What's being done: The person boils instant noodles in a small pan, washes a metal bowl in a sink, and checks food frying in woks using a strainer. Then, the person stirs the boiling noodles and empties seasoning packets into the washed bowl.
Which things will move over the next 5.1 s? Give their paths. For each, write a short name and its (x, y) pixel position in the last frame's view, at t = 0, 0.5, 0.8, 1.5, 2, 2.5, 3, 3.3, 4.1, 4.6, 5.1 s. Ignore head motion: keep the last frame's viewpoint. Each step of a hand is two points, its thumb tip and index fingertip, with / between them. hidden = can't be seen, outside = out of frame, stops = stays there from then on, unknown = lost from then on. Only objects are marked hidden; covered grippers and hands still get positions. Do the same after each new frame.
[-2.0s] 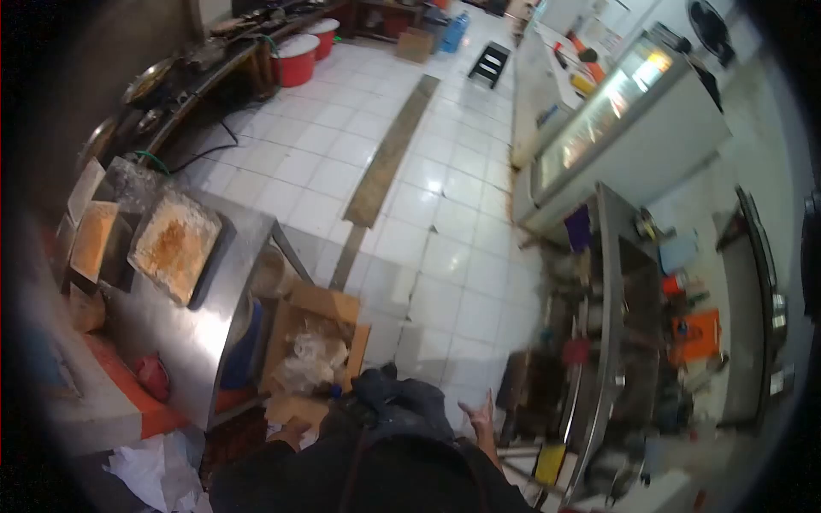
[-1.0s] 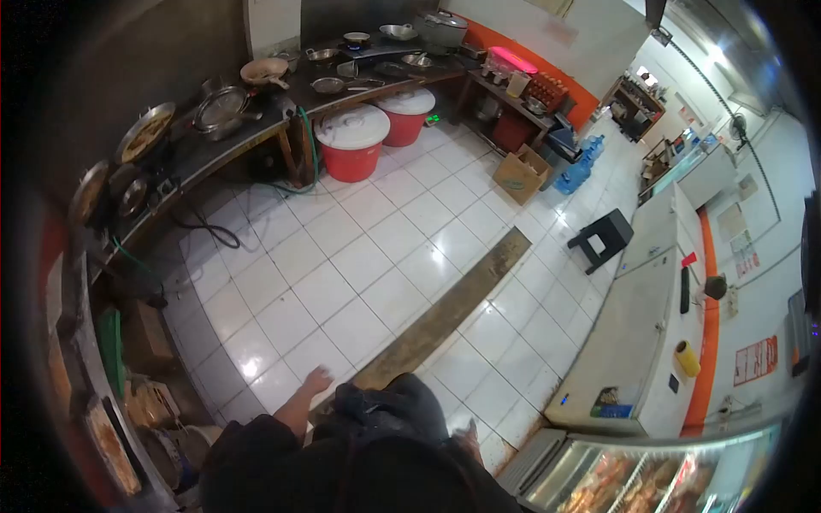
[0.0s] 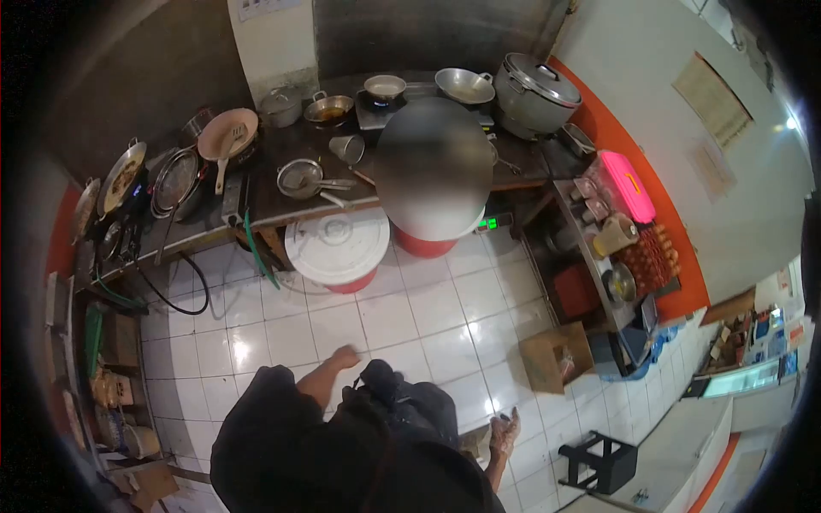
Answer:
pink lid with yellow handle: (626, 185) (626, 185) (629, 179) (631, 182) (641, 178) (632, 172) (619, 166) stops
instant noodle packet: hidden hidden hidden hidden (625, 201) (597, 145) (538, 132) (491, 127) (409, 102) (384, 104) (402, 97)
narrow piece of yellow noodles: hidden hidden hidden hidden hidden hidden hidden hidden (411, 109) (387, 110) (403, 102)
left hand: (359, 358)/(352, 361) (549, 223)/(548, 222) (608, 172)/(606, 175) (625, 150)/(624, 150) (623, 198)/(618, 195) (601, 150)/(596, 147) (529, 122)/(525, 132) (472, 115)/(478, 129) (389, 96)/(396, 105) (365, 99)/(375, 103) (388, 82)/(397, 92)
right hand: (495, 419)/(514, 409) (616, 233)/(627, 226) (627, 177)/(635, 170) (636, 186)/(640, 174) (653, 173)/(654, 163) (622, 169)/(622, 166) (538, 126)/(536, 133) (487, 109)/(487, 122) (415, 95)/(413, 95) (389, 97)/(388, 96) (406, 89)/(405, 90)

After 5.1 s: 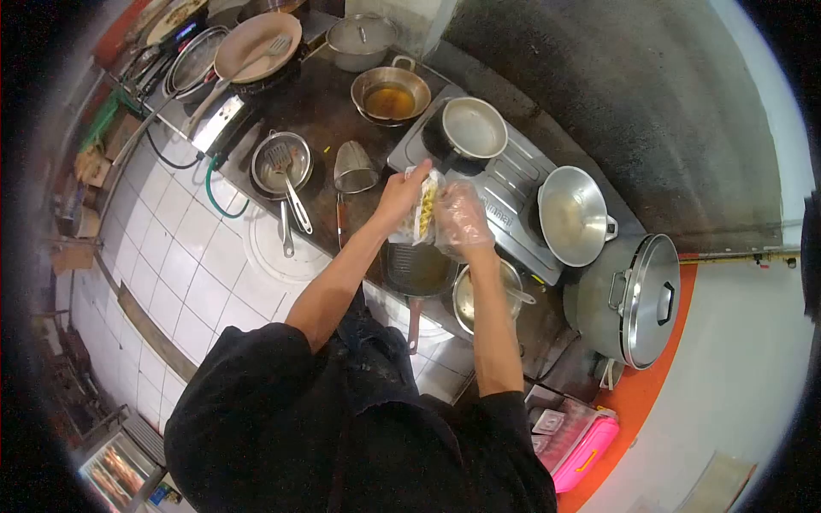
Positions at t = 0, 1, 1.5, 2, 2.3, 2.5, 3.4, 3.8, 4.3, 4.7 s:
instant noodle packet: (422, 208) (444, 124) (449, 109) (443, 94) (433, 96) (429, 100) (436, 100) (408, 102) (404, 108) (403, 119)
narrow piece of yellow noodles: (426, 209) (452, 135) (463, 110) (474, 111) (483, 123) (463, 124) stops
large block of yellow noodles: hidden (440, 126) (447, 116) (444, 96) (427, 98) (424, 104) (477, 101) (477, 133) stops
silver seasoning sachet: hidden hidden hidden hidden hidden hidden (433, 116) (402, 117) (398, 131) (420, 140)
left hand: (427, 163)/(432, 185) (435, 93)/(449, 105) (441, 74)/(444, 92) (427, 62)/(431, 77) (409, 64)/(419, 79) (401, 68)/(414, 81) (404, 77)/(423, 82) (372, 80)/(394, 83) (370, 87)/(397, 87) (378, 98)/(402, 101)
right hand: (440, 201)/(444, 197) (473, 121)/(475, 129) (459, 96)/(465, 102) (480, 97)/(489, 95) (500, 107)/(511, 113) (500, 104)/(514, 110) (491, 87)/(489, 93) (497, 131)/(500, 128) (462, 120)/(462, 112) (408, 128)/(413, 111)

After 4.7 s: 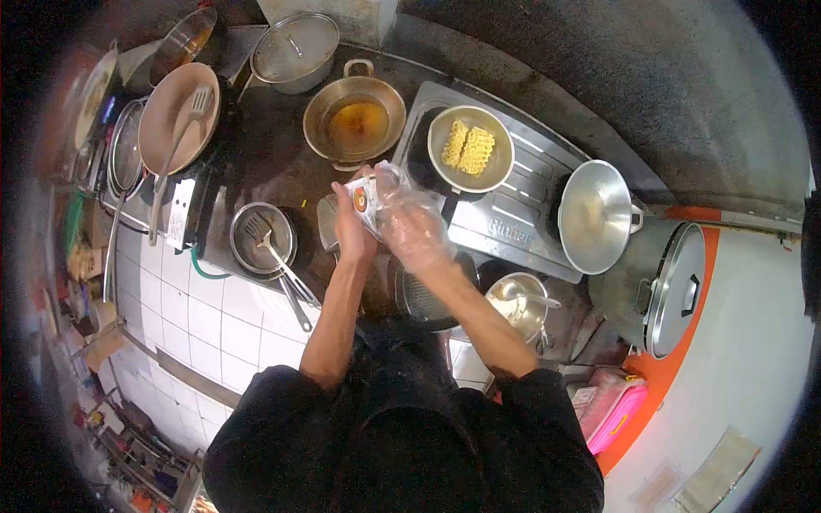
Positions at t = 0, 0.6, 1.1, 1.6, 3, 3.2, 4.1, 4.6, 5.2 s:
instant noodle packet: (378, 199) (383, 211) (386, 240) (424, 284) (481, 423) (471, 470) (470, 473) (470, 473) hidden
silver seasoning sachet: (409, 189) (459, 207) hidden hidden (560, 300) stops
dark sauce and oil sachet: hidden (379, 208) hidden hidden (548, 343) stops
left hand: (336, 183)/(370, 168) (329, 199)/(363, 177) (352, 215)/(385, 198) (403, 262)/(431, 250) (513, 419)/(511, 415) (509, 442)/(503, 435) (475, 484)/(474, 481) (475, 471)/(478, 462) (480, 372)/(466, 360)
right hand: (390, 219)/(388, 191) (442, 224)/(453, 202) (400, 246)/(400, 218) (439, 297)/(448, 277) (482, 448)/(484, 438) (469, 479)/(467, 476) (477, 507)/(474, 500) (457, 486)/(453, 483) (507, 433)/(510, 426)

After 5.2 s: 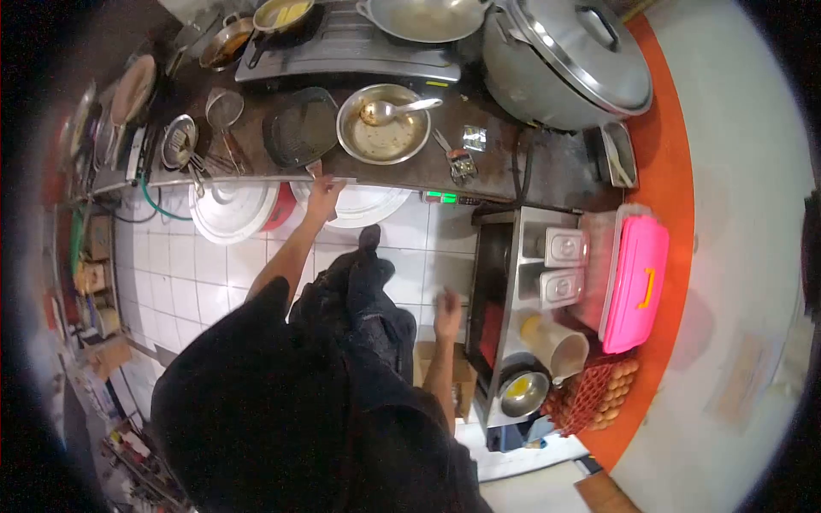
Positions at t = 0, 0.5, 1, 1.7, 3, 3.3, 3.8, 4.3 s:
narrow piece of yellow noodles: (279, 15) (279, 15) (279, 15) (279, 15) (258, 12) (257, 16) (260, 9) (248, 18)
large block of yellow noodles: (291, 13) (291, 13) (291, 13) (291, 13) (267, 15) (268, 13) (267, 12) (257, 15)
dark sauce and oil sachet: (463, 167) (459, 158) (466, 131) (471, 140) stops
round metal mixing bowl: (384, 124) (383, 123) (381, 128) (265, 318) (133, 231) (132, 236) (128, 246) (123, 237)
large metal spoon: (395, 110) (398, 107) (398, 113) (269, 286) (134, 228) (134, 234) (131, 245) (126, 239)
small saucepan with black handle: (283, 13) (283, 13) (283, 13) (283, 13) (264, 11) (263, 12) (264, 3) (255, 11)
left hand: (346, 183)/(333, 179) (373, 152)/(367, 163) (377, 157)/(374, 159) (287, 356)/(288, 355) (143, 267)/(152, 266) (146, 271)/(154, 269) (150, 278)/(153, 276) (147, 271)/(144, 266)
right hand: (440, 297)/(446, 289) (451, 163)/(469, 145) (469, 125)/(473, 117) (306, 132)/(313, 122) (257, 33)/(254, 44) (257, 35)/(256, 46) (261, 28)/(258, 38) (253, 56)/(263, 68)

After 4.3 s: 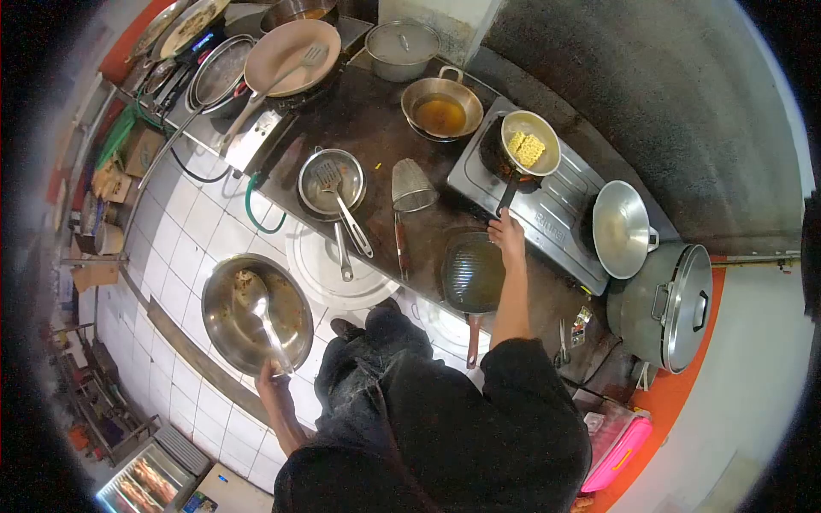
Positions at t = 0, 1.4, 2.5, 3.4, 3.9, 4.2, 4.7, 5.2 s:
round metal mixing bowl: (257, 314) (142, 386) (94, 422) (84, 425) (85, 422) (86, 420) (98, 407) (96, 412)
large metal spoon: (267, 324) (139, 388) (92, 422) (82, 426) (83, 421) (85, 420) (94, 416) (87, 415)
left hand: (283, 367)/(276, 356) (154, 411)/(154, 406) (96, 426)/(98, 424) (85, 428)/(86, 426) (84, 422)/(84, 420) (84, 420)/(85, 418) (99, 408)/(101, 408) (88, 415)/(90, 414)
right hand: (508, 205)/(499, 214) (250, 329)/(254, 322) (102, 353)/(104, 351) unknown

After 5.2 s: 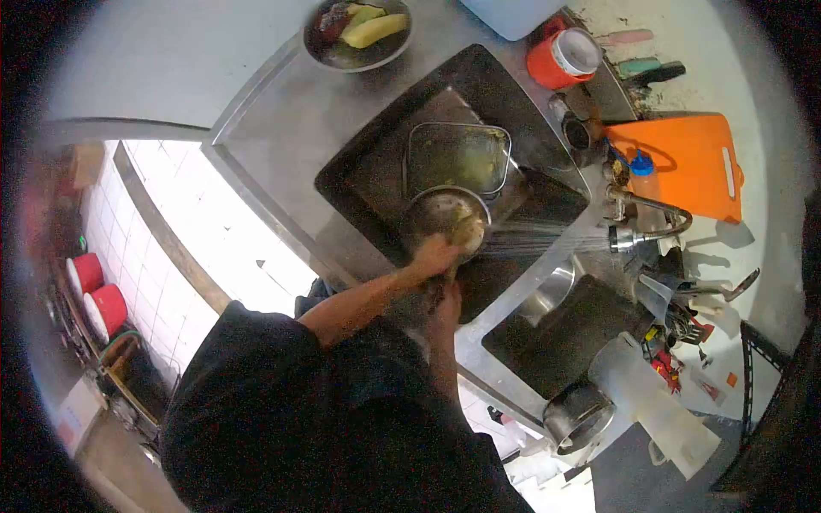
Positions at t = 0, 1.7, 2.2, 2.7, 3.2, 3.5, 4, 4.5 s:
large metal spoon: (459, 246) (443, 230) (452, 227) (462, 225) (480, 229) (492, 234) (484, 208) (496, 216)
yellow sponge: (375, 29) (484, 227) (492, 226) (493, 218) (516, 232) (525, 242) (474, 226) (489, 257)
left hand: (453, 243)/(444, 238) (461, 250)/(460, 248) (469, 245)/(461, 230) (468, 246)/(458, 235) (472, 246)/(464, 241) (470, 247)/(463, 245) (460, 227)/(455, 223) (500, 215)/(499, 220)
right hand: (440, 278)/(442, 271) (502, 233)/(498, 226) (497, 235)/(502, 225) (505, 223)/(502, 220) (520, 219)/(516, 217) (536, 236)/(530, 226) (465, 224)/(480, 221) (472, 267)/(480, 256)

